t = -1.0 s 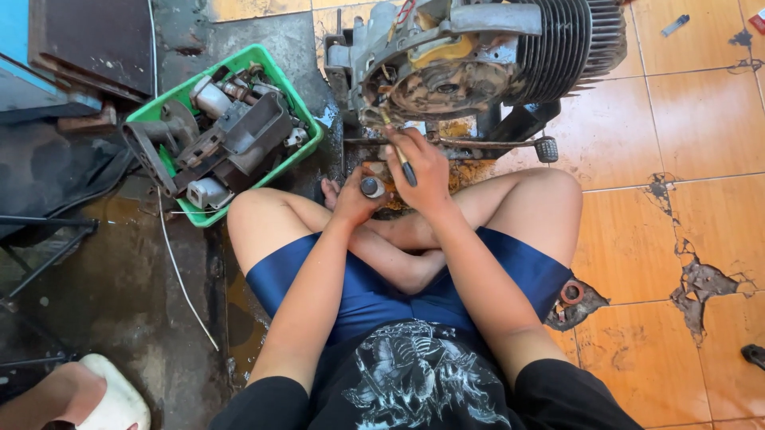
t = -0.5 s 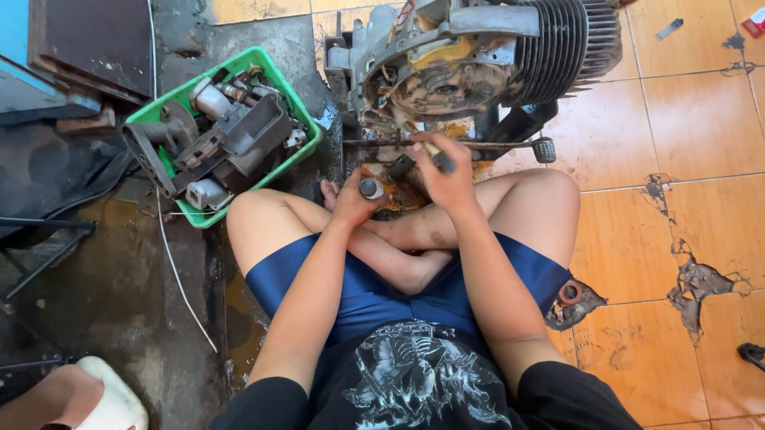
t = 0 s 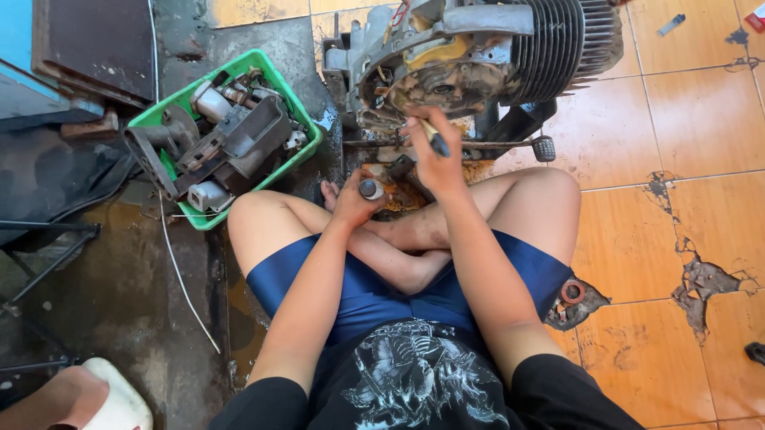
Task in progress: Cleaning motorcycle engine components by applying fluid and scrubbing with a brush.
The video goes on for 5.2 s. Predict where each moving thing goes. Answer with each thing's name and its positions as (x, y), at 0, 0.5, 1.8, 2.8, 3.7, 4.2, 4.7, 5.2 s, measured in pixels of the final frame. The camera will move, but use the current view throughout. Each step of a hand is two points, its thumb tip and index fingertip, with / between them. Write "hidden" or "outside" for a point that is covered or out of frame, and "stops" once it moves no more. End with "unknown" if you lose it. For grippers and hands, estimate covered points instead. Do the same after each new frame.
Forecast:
paintbrush with black-tipped wooden handle: (429, 131) (439, 146) (462, 144) (489, 139) (450, 147) (453, 146) (458, 138) (449, 143)
right hand: (415, 119)/(406, 112) (429, 137)/(419, 133) (459, 135)/(451, 126) (477, 132)/(472, 125) (439, 140)/(434, 137) (444, 140)/(438, 138) (449, 131)/(448, 132) (436, 129)/(439, 143)

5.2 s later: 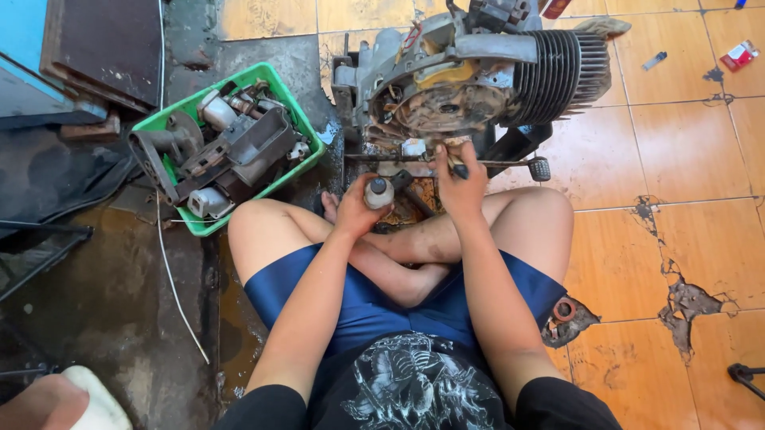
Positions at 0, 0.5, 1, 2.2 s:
paintbrush with black-tipped wooden handle: (453, 159) (442, 163) stops
right hand: (441, 145)/(444, 159) (433, 149)/(437, 168) (421, 154)/(434, 169) (428, 153)/(433, 159)

